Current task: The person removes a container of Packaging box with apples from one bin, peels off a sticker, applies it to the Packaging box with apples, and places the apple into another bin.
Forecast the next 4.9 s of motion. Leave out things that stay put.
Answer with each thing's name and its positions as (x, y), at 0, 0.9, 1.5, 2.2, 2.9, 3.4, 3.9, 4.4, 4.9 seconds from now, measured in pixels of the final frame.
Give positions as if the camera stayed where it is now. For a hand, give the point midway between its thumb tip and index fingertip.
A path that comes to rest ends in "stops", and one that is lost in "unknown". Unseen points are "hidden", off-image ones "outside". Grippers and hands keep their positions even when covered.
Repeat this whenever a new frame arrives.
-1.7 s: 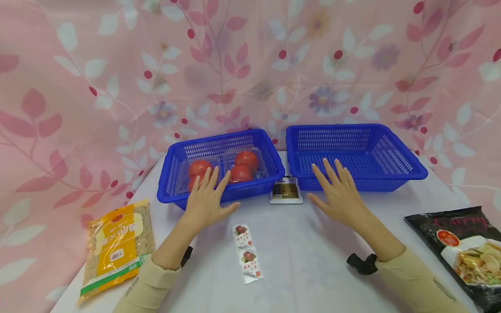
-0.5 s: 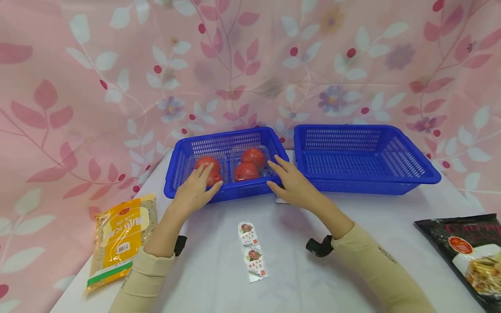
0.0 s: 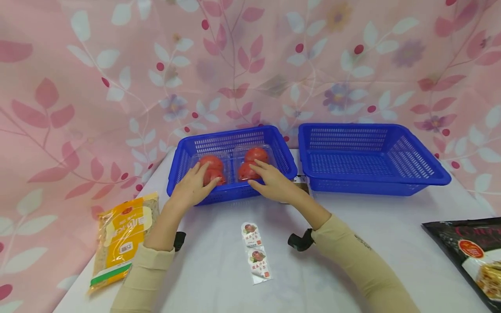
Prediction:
clear plastic box with two red apples: (211, 169) (211, 169) (209, 167) (209, 166) (210, 165) (209, 166) (209, 166) (208, 162) (207, 155)
left hand: (211, 171) (203, 166) (202, 169) (204, 167) (204, 166) (204, 167) (206, 167) (205, 163) (205, 159)

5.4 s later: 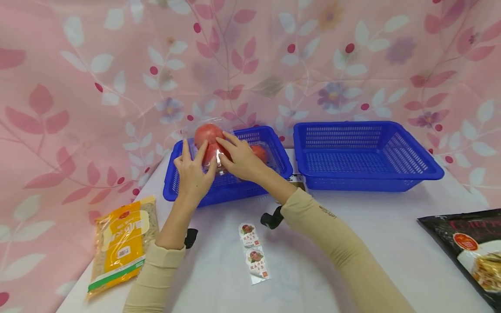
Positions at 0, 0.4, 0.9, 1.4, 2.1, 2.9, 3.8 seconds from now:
clear plastic box with two red apples: (210, 145) (220, 145) (242, 148) (266, 157) (297, 178) (300, 218) (300, 225)
left hand: (209, 149) (220, 149) (241, 155) (265, 168) (291, 199) (292, 240) (292, 247)
right hand: (216, 146) (227, 147) (251, 151) (277, 163) (311, 193) (313, 232) (312, 236)

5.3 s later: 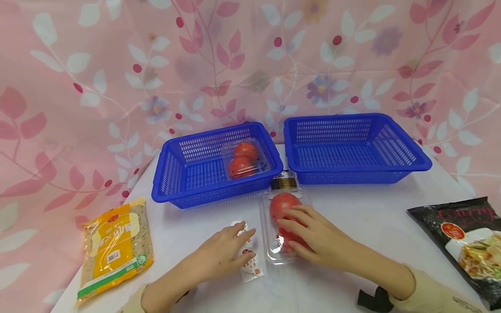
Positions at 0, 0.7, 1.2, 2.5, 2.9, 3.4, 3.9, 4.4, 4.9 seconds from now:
white sticker backing strip: (247, 252) (249, 252) (249, 253) (245, 253) (246, 252) (241, 247) (241, 232) (251, 232) (267, 223)
white sticker with red fruit picture: (242, 230) (242, 230) (243, 237) (241, 236) (240, 236) (239, 234) (240, 219) (254, 221) (266, 217)
left hand: (253, 243) (239, 238) (238, 244) (238, 241) (238, 242) (239, 240) (245, 221) (260, 222) (270, 216)
right hand: (282, 234) (255, 238) (248, 238) (249, 241) (250, 240) (249, 239) (251, 223) (261, 218) (270, 217)

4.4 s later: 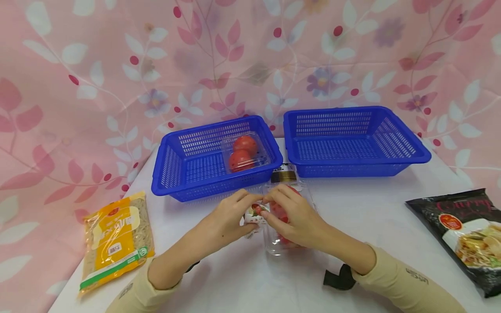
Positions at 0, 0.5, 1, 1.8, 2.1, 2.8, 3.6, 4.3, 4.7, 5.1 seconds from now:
white sticker backing strip: (253, 219) (264, 214) (270, 213) (270, 216) (271, 210) (261, 219) (248, 229) (236, 248) (229, 245) (224, 246)
white sticker with red fruit picture: (254, 213) (266, 210) (274, 210) (274, 216) (275, 214) (273, 213) (282, 200) (297, 194) (296, 199) (292, 202)
left hand: (260, 215) (270, 209) (274, 210) (277, 213) (277, 217) (270, 221) (256, 225) (248, 236) (238, 233) (236, 236)
right hand: (261, 211) (270, 209) (276, 213) (277, 214) (282, 209) (282, 208) (292, 197) (306, 188) (303, 192) (299, 196)

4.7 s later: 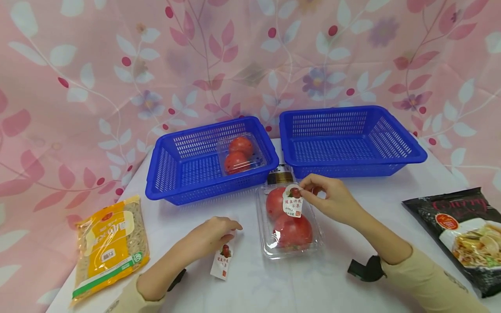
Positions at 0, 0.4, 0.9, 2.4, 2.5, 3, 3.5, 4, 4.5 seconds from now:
white sticker backing strip: (225, 249) (221, 250) (227, 230) stops
white sticker with red fruit picture: (293, 201) (289, 205) (290, 207) (288, 209) (288, 209) (286, 209) (288, 209) (290, 208) (291, 207)
left hand: (235, 236) (232, 239) (259, 228) (282, 233) (282, 234) (280, 237) (282, 242) (284, 241) (285, 239)
right hand: (300, 194) (295, 198) (294, 199) (288, 201) (288, 200) (290, 203) (296, 211) (297, 220) (295, 221)

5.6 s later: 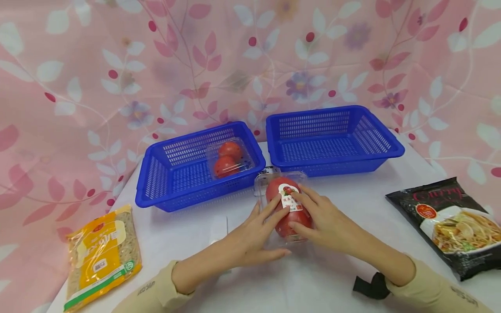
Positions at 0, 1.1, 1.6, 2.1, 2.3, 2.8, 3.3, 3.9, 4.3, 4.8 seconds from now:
clear plastic box with two red apples: (288, 206) (307, 169) (320, 153) (330, 144) (332, 141) (339, 135) (345, 132) (344, 132) (345, 135) (343, 140)
white sticker with red fruit picture: (290, 197) (311, 158) (324, 144) (334, 134) (337, 130) (343, 122) (348, 118) (347, 120) (348, 124) (345, 130)
left hand: (288, 231) (311, 189) (326, 170) (336, 155) (339, 150) (347, 139) (352, 131) (351, 132) (353, 138) (353, 144)
right hand: (289, 211) (310, 171) (323, 154) (332, 142) (335, 137) (344, 128) (347, 121) (347, 123) (351, 127) (351, 132)

